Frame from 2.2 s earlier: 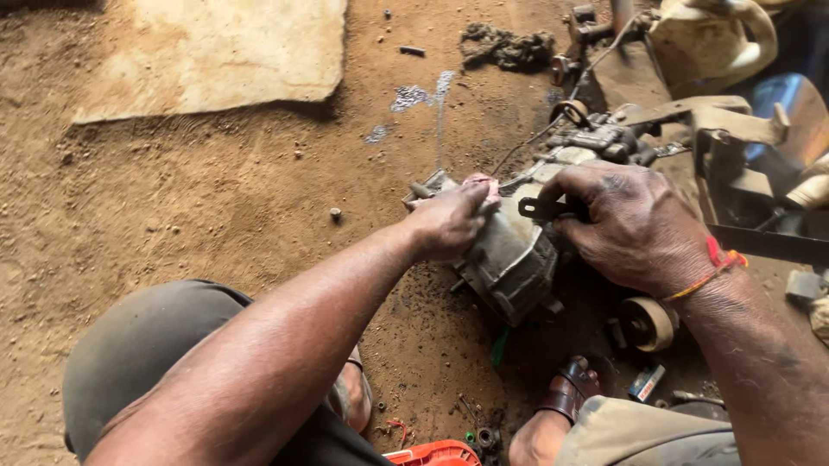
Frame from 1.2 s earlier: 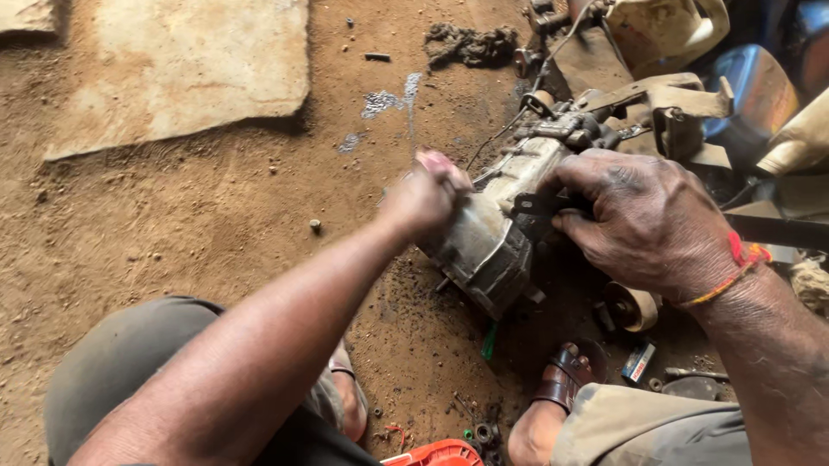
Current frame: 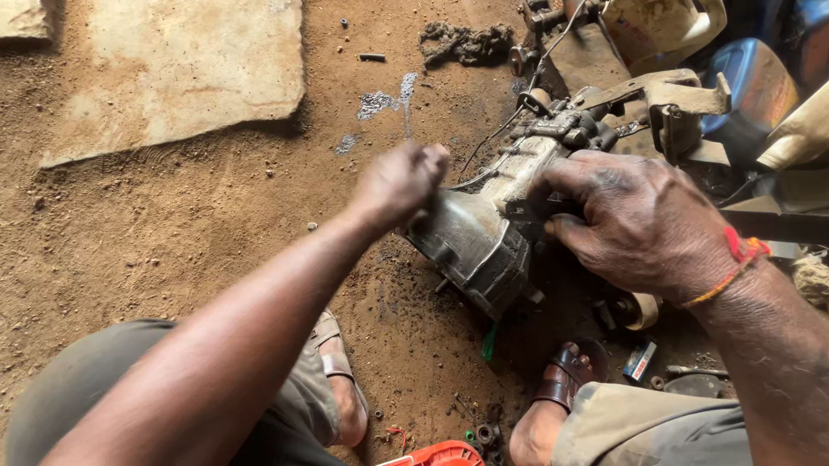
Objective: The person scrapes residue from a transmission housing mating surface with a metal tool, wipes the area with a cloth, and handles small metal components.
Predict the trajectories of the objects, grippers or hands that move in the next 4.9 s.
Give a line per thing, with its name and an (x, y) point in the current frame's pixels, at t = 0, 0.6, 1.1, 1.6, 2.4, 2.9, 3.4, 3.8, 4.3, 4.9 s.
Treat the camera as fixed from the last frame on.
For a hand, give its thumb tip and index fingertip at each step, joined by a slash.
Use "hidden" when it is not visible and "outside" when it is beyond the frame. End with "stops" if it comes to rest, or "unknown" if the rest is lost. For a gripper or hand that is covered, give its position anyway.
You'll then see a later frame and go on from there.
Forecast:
flat metal scraper blade: (738, 223) (767, 233) (767, 230) (516, 202) (507, 158) (555, 140) (493, 159) (551, 74) (418, 117) (432, 156)
pink and white cloth: (434, 158) (415, 203) (465, 393) (413, 337) (409, 364) (408, 361) (401, 365) (415, 359) (400, 360) (404, 356)
left hand: (441, 158)/(435, 171) (472, 214)/(469, 229) (460, 399)/(446, 404) (458, 417)/(448, 408) (471, 442)/(473, 432) (469, 449)/(474, 438) (463, 451)/(468, 439) (457, 452)/(461, 442) (461, 464)/(463, 453) (465, 458)/(465, 447)
right hand: (541, 228)/(534, 198) (559, 225)/(551, 193) (556, 216)/(548, 194) (523, 211)/(516, 192) (413, 239)/(417, 233) (441, 203)/(444, 184) (399, 248)/(406, 227) (461, 165)/(469, 164) (418, 246)/(430, 253) (435, 168)/(441, 156)

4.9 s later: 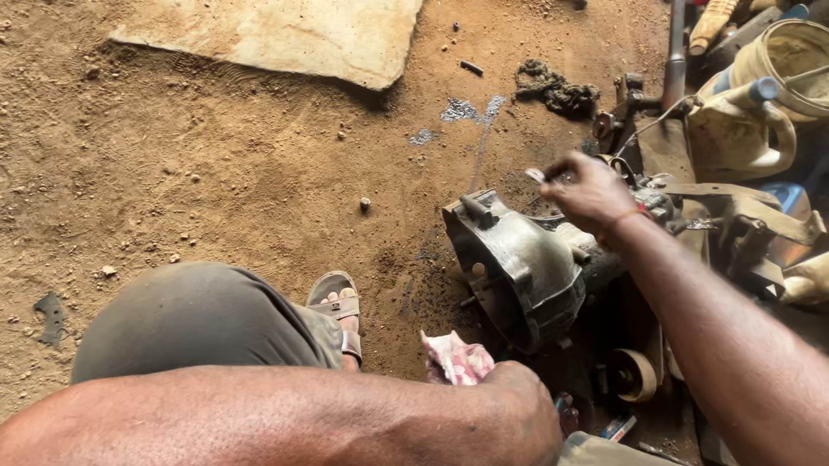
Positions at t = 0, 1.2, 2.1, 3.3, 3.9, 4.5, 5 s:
flat metal scraper blade: (541, 177) (615, 285) (701, 395) (642, 366) (608, 270) (587, 266) (586, 269)
left hand: outside (515, 465)/(507, 452) (538, 262)/(520, 258) (539, 241)/(533, 228) (540, 246)/(531, 230) (543, 241)/(537, 223) (543, 237)/(533, 223)
right hand: (543, 190)/(547, 181) (617, 302)/(625, 283) (670, 284)/(667, 256) (614, 286)/(612, 265) (610, 285)/(608, 269) (592, 282)/(592, 262) (596, 283)/(595, 260)

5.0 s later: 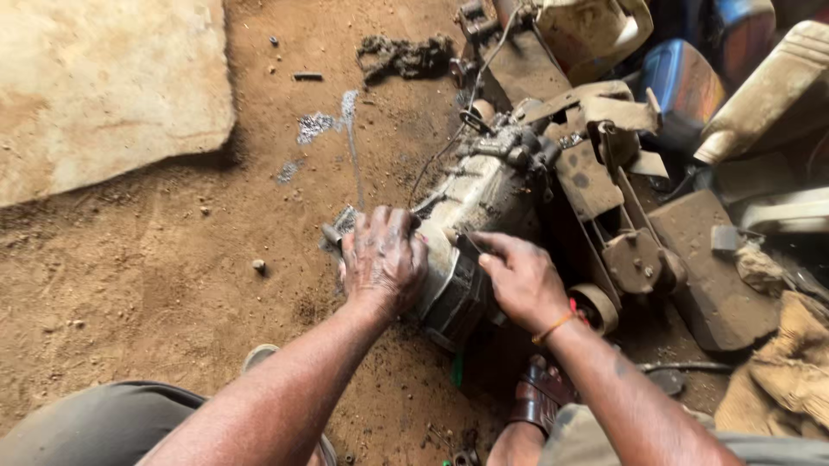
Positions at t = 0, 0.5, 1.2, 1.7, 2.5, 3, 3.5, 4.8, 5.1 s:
flat metal scraper blade: (471, 246) (549, 348) (501, 234) hidden hidden hidden hidden (571, 288) (596, 287)
right hand: (483, 256)/(478, 233) (499, 256)/(490, 238) (513, 243)/(512, 233) (505, 250)/(507, 240) (506, 245)/(507, 236) (505, 244)/(507, 236) (503, 246)/(502, 234) (494, 225)/(493, 216) (502, 228)/(498, 223)

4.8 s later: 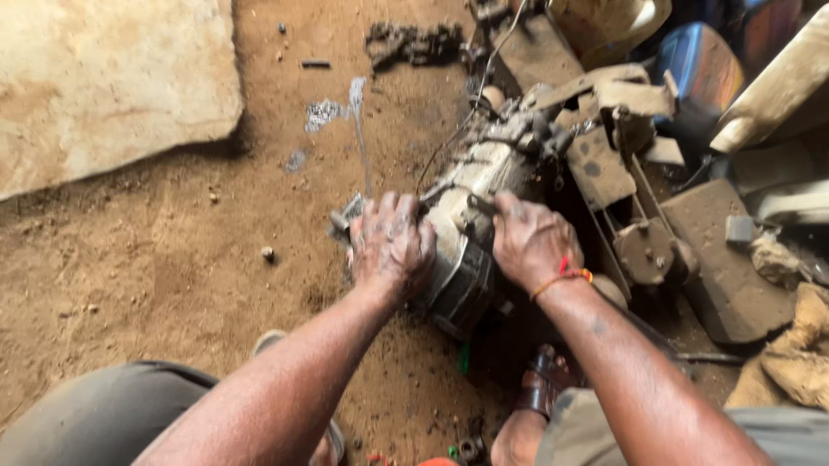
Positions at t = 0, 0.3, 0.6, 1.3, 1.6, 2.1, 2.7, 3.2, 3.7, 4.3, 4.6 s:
flat metal scraper blade: (576, 278) (602, 277) (612, 320) (488, 240) (491, 229) (476, 251) (603, 294) (471, 251) (480, 242) (486, 237) (473, 256)
left hand: (424, 224)/(414, 212) (425, 226)/(417, 215) (422, 225)/(412, 211) (420, 222)/(411, 209) (423, 216)/(404, 191) (414, 224)/(403, 213) (419, 219)/(408, 208) (415, 223)/(406, 211) (419, 221)/(410, 209) (421, 217)/(410, 205) (412, 221)/(402, 205)
right hand: (499, 215)/(498, 206) (506, 218)/(502, 213) (497, 251)/(498, 238) (500, 251)/(505, 243) (504, 241)/(510, 231) (484, 255)/(487, 251) (501, 225)/(514, 229) (474, 257)/(487, 266) (484, 247)/(498, 256) (490, 243)/(502, 245) (483, 263)/(494, 270)

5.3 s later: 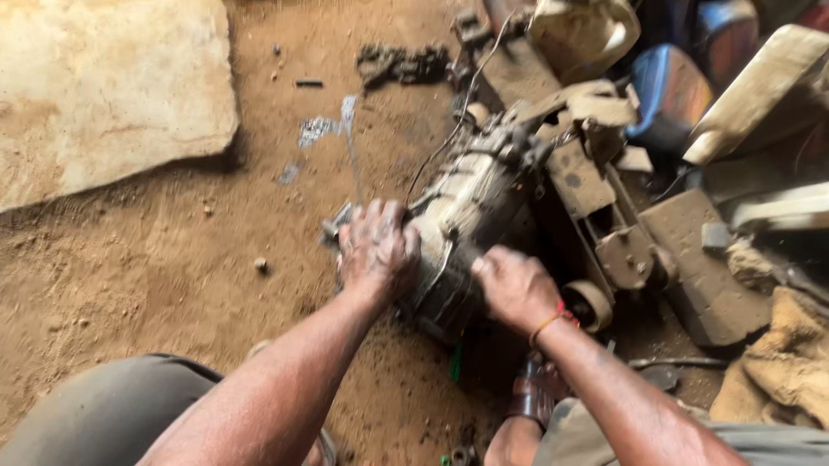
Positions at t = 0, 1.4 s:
flat metal scraper blade: (469, 256) (600, 311)
right hand: (478, 261)/(489, 268) (495, 232)/(509, 235)

